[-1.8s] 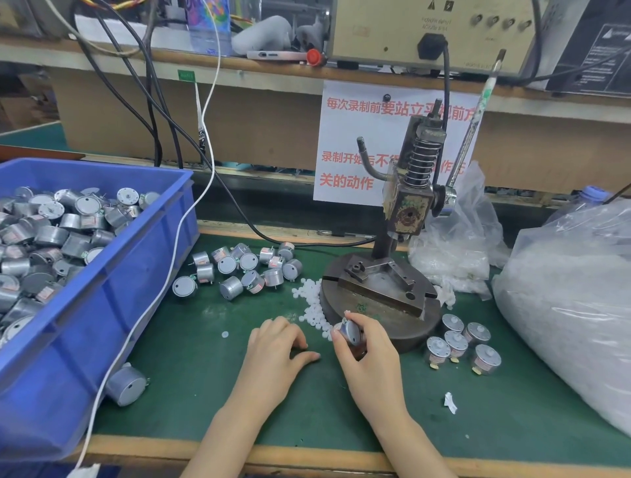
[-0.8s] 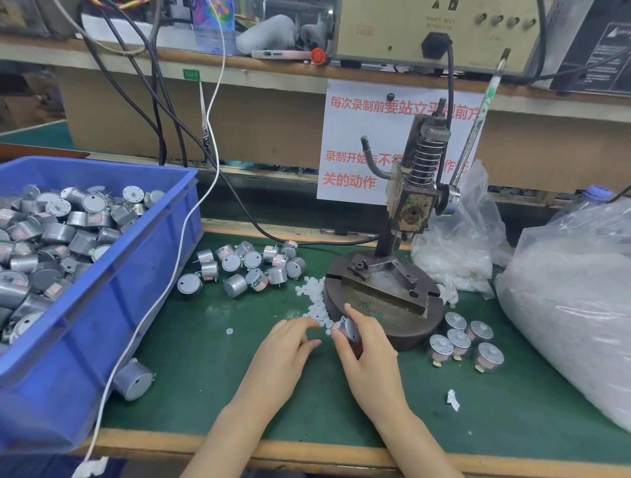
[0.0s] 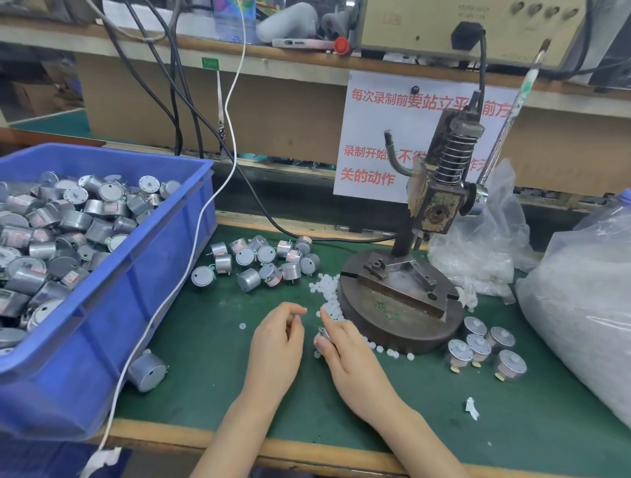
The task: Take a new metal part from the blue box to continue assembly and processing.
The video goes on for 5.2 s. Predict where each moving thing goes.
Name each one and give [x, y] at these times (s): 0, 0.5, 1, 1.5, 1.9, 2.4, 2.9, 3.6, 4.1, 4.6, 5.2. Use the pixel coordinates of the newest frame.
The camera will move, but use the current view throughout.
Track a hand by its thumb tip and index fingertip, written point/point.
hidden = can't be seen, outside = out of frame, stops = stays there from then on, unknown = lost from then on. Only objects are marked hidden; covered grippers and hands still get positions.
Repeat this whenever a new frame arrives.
small silver cylindrical motor: [322, 336] [314, 337] [312, 341] [314, 341] [329, 360] [377, 325] [410, 273] stops
metal press lever: [512, 116] [512, 116] [512, 116] [512, 116] [512, 116] [512, 116] [512, 116] [512, 116] [512, 116] [526, 116] [584, 164]
right hand: [317, 332]/[317, 299] [305, 340]/[308, 299] [304, 344]/[302, 304] [305, 338]/[305, 301] [313, 360]/[310, 327] [361, 328]/[371, 287] [399, 273]/[409, 259] [398, 268]/[426, 252] [490, 198]/[502, 178] [507, 104]/[505, 101] [552, 162]/[566, 161]

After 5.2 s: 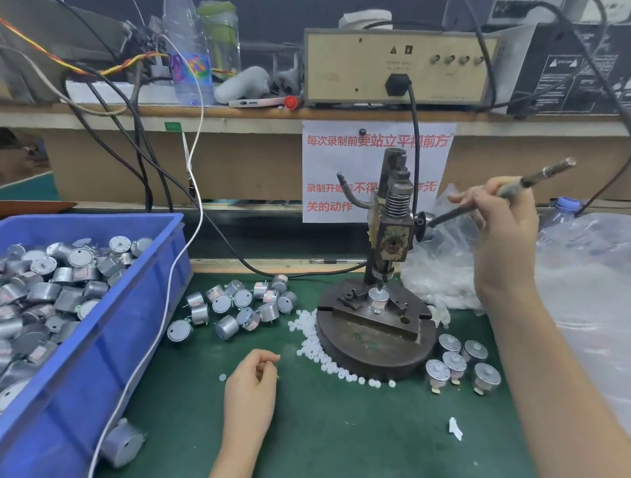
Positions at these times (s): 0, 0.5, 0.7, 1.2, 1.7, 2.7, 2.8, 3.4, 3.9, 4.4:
small silver cylindrical motor: [379, 299] [379, 299] [379, 299] [379, 299] [378, 297] [422, 380] stops
small silver cylindrical motor: [248, 319] [248, 319] [248, 319] [248, 319] [248, 319] [248, 319] [248, 319] [245, 321] [242, 323] [327, 360]
metal press lever: [498, 193] [499, 192] [495, 178] [447, 147] stops
left hand: [266, 367]/[282, 361] [267, 367]/[283, 361] [269, 368]/[285, 362] [270, 365]/[285, 361] [267, 366]/[282, 360] [294, 364]/[294, 340] [302, 363]/[300, 332] [275, 360]/[284, 341] [281, 363]/[288, 339] [294, 363]/[293, 367]
right hand: [473, 193]/[483, 192] [461, 200]/[476, 191] [462, 187]/[472, 174] [473, 206]/[483, 193] [371, 292]/[377, 280] [405, 392]/[419, 377] [393, 395]/[408, 372] [249, 320]/[245, 307] [245, 320]/[243, 305] [315, 355]/[310, 348]

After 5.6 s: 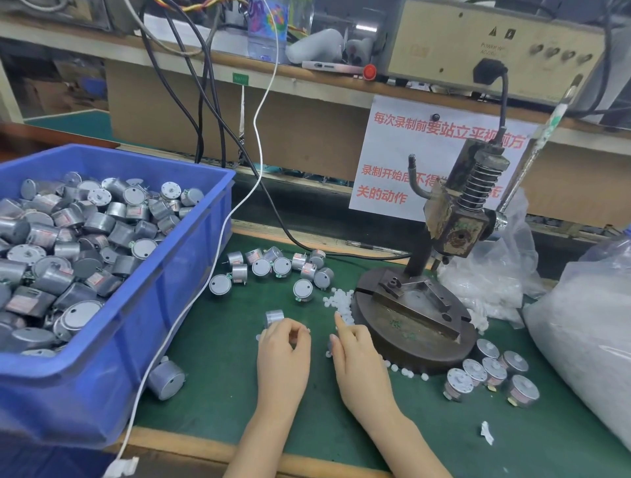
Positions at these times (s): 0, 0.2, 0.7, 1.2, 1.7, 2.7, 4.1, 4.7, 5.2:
small silver cylindrical motor: [333, 345] hidden hidden hidden [358, 360] [425, 290] [428, 292] [428, 292] [430, 301]
metal press lever: [538, 146] [538, 146] [538, 146] [538, 146] [538, 146] [538, 146] [602, 200] [531, 151] [531, 151]
right hand: [332, 331]/[336, 300] [317, 348]/[329, 316] [320, 334]/[326, 298] [328, 337]/[322, 308] [340, 359]/[346, 340] [414, 290]/[433, 274] [567, 207]/[588, 189] [460, 281]/[462, 270] [416, 297]/[425, 286]

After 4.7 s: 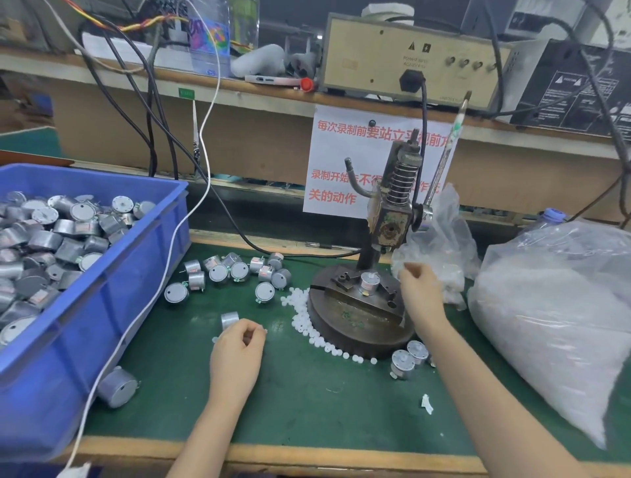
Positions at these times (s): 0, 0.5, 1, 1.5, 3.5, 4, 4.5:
small silver cylindrical motor: [369, 283] [372, 291] [385, 370] stops
small silver cylindrical motor: [230, 320] [230, 320] [230, 320] [230, 320] [263, 295] [300, 332] [293, 334]
left hand: [259, 329]/[265, 336] [257, 329]/[264, 335] [293, 347]/[293, 327] [302, 342]/[299, 312] unknown
right hand: [401, 270]/[404, 261] [363, 289]/[371, 278] [379, 393]/[382, 364] [382, 392]/[386, 364] [248, 300]/[261, 284] [288, 338]/[292, 315] [284, 336]/[285, 311]

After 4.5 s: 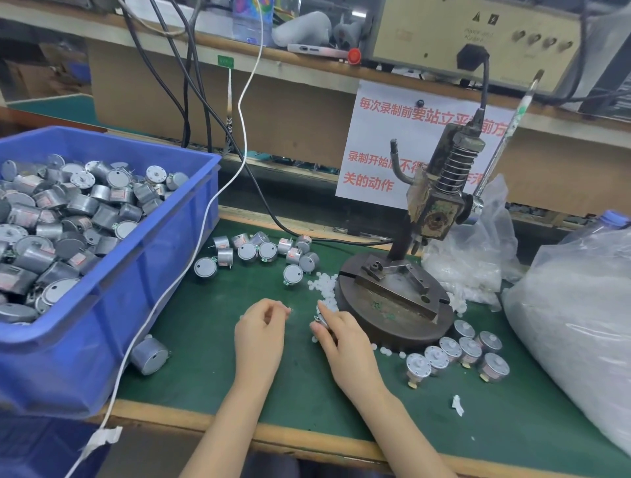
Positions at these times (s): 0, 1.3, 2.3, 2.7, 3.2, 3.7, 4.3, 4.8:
small silver cylindrical motor: [322, 319] [342, 341] [400, 273] stops
metal press lever: [508, 136] [508, 136] [508, 136] [508, 136] [523, 131] [570, 183] [512, 134] [512, 134]
right hand: [312, 321]/[314, 296] [326, 337]/[339, 324] [393, 274]/[405, 262] [445, 261]/[462, 233] [504, 146]/[503, 137] [530, 178]/[539, 179] [463, 245]/[467, 239] [391, 276]/[404, 265]

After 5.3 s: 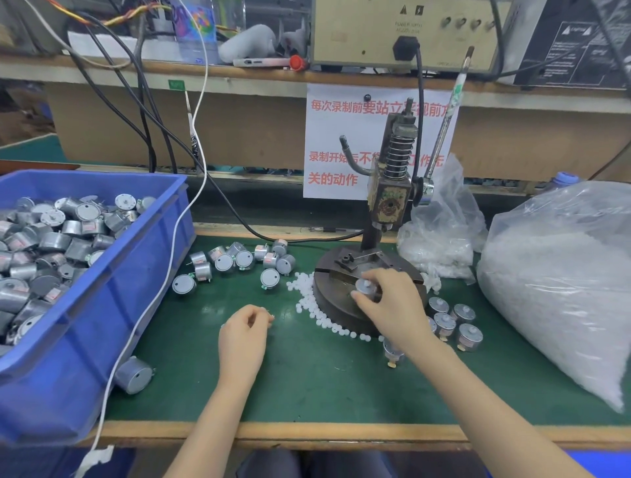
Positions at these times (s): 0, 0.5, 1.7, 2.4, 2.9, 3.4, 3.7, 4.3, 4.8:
small silver cylindrical motor: [366, 289] [376, 335] [383, 343] stops
small silver cylindrical motor: [269, 279] [269, 279] [267, 280] [299, 310] [307, 316] [287, 326] [286, 327] [281, 321] [284, 320]
left hand: [259, 315]/[273, 322] [299, 327]/[298, 318] [290, 317]/[291, 317] [291, 324]/[289, 329] [285, 325]/[289, 320] [273, 311]/[278, 312] [272, 310]/[277, 312] [260, 314]/[267, 315] [261, 314]/[269, 314]
right hand: [354, 286]/[362, 270] [367, 348]/[370, 323] [276, 288]/[259, 262] [294, 307]/[293, 290] [300, 307]/[298, 307] [284, 313]/[280, 289] [283, 314]/[280, 287] [272, 320]/[275, 288] [275, 319]/[280, 291]

